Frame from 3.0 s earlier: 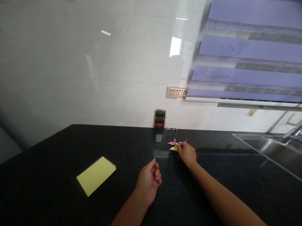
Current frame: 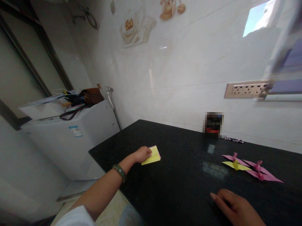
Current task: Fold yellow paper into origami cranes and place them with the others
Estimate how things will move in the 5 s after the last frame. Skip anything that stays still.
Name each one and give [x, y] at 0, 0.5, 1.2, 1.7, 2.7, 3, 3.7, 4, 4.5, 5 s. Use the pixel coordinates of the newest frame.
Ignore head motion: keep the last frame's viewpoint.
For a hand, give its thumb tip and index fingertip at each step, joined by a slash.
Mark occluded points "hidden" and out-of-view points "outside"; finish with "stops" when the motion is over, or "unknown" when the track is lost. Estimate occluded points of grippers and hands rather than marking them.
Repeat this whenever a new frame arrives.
yellow paper sheet: [151, 155] [174, 144] [218, 175] [213, 179] [230, 190] [229, 184] [223, 182] [227, 184] [225, 187] [226, 188]
left hand: [152, 146]/[154, 145] [174, 147]/[176, 149] [213, 159]/[217, 159] [206, 161]/[214, 164] [219, 176]/[234, 184] [226, 187]/[229, 180] [223, 180]/[224, 179] [223, 180]/[223, 177] [221, 179]/[219, 181] [222, 179]/[221, 183]
right hand: [212, 198]/[222, 212] [226, 181]/[226, 194] [234, 177]/[233, 185] [244, 188]/[238, 170] [242, 197]/[244, 198] [242, 194]/[244, 199] [237, 190]/[237, 189] [241, 189]/[240, 197] [237, 191]/[238, 199] [239, 190]/[240, 200]

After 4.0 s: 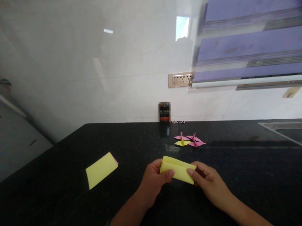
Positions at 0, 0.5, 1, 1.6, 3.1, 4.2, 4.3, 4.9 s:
yellow paper sheet: [178, 170] [178, 173] [179, 174] [179, 174] [181, 175] [180, 180] [180, 180] [182, 177]
left hand: [174, 171]/[174, 166] [173, 169]/[172, 171] [174, 169]/[174, 172] [172, 170]/[171, 173] [179, 187]/[179, 166] [176, 173]/[180, 186] [177, 173]/[182, 186] [177, 176]/[180, 190]
right hand: [188, 170]/[188, 177] [186, 173]/[188, 179] [187, 172]/[189, 179] [186, 174]/[187, 177] [184, 176]/[183, 173] [184, 176]/[182, 176] [185, 175]/[183, 176] [182, 180]/[182, 177]

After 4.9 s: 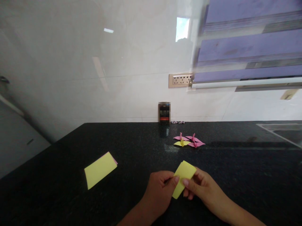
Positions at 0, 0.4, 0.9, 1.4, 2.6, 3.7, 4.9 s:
yellow paper sheet: [182, 178] [181, 190] [184, 190] [184, 190] [184, 187] [183, 186] [186, 188]
left hand: [177, 177]/[179, 190] [177, 176]/[180, 182] [181, 182]/[182, 182] [181, 183]/[182, 182] [178, 175]/[183, 184] [179, 179]/[179, 186] [182, 182]/[181, 187]
right hand: [182, 180]/[181, 178] [183, 185]/[180, 184] [184, 183]/[179, 181] [185, 179]/[179, 180] [186, 177]/[179, 178] [184, 175]/[180, 178] [184, 182]/[180, 186]

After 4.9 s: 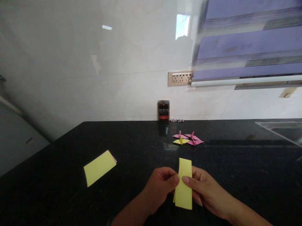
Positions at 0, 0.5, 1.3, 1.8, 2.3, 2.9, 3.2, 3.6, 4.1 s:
yellow paper sheet: [184, 184] [184, 183] [184, 183] [184, 183] [184, 184] [175, 188] [182, 189] [186, 187] [181, 177]
left hand: [180, 178]/[180, 183] [179, 174]/[180, 182] [179, 175]/[180, 184] [179, 174]/[180, 185] [180, 177]/[179, 185] [172, 182]/[171, 192] [178, 180]/[175, 193] [182, 178]/[179, 191] [177, 171]/[177, 183]
right hand: [182, 178]/[178, 182] [183, 177]/[179, 182] [184, 177]/[182, 184] [185, 178]/[181, 183] [182, 179]/[178, 183] [172, 184]/[168, 182] [184, 172]/[184, 177] [189, 165]/[191, 174] [182, 176]/[186, 185]

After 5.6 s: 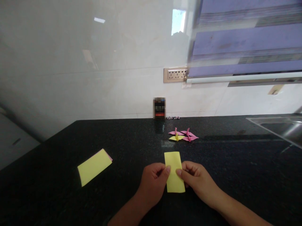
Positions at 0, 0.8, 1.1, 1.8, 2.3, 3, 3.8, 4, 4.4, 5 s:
yellow paper sheet: [174, 172] [177, 168] [176, 175] [176, 178] [176, 178] [176, 178] [170, 170] [167, 170] [164, 173] [176, 171]
left hand: [170, 168]/[172, 179] [170, 167]/[172, 169] [174, 179]/[177, 174] [171, 177]/[172, 180] [176, 181]/[176, 179] [169, 174]/[172, 180] [162, 160]/[164, 169] [158, 158]/[160, 166] [159, 162]/[163, 167] [172, 167]/[177, 167]
right hand: [177, 171]/[178, 178] [184, 162]/[182, 168] [183, 178]/[178, 180] [183, 181]/[182, 184] [181, 182]/[178, 184] [185, 176]/[180, 172] [178, 169]/[178, 180] [179, 168]/[182, 178] [178, 182]/[170, 182] [180, 166]/[182, 171]

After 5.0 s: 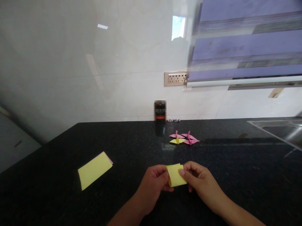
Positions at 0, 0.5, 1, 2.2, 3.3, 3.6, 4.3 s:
yellow paper sheet: [176, 175] [176, 175] [175, 176] [176, 176] [179, 195] [176, 188] [174, 181]
left hand: [172, 171]/[178, 171] [168, 168]/[174, 169] [173, 173]/[174, 171] [173, 173]/[175, 170] [177, 185]/[176, 194] [173, 182]/[173, 190] [170, 177]/[170, 185]
right hand: [180, 170]/[182, 176] [180, 171]/[183, 177] [180, 170]/[181, 172] [181, 167]/[182, 178] [178, 181]/[179, 191] [178, 180]/[180, 185] [181, 179]/[180, 182]

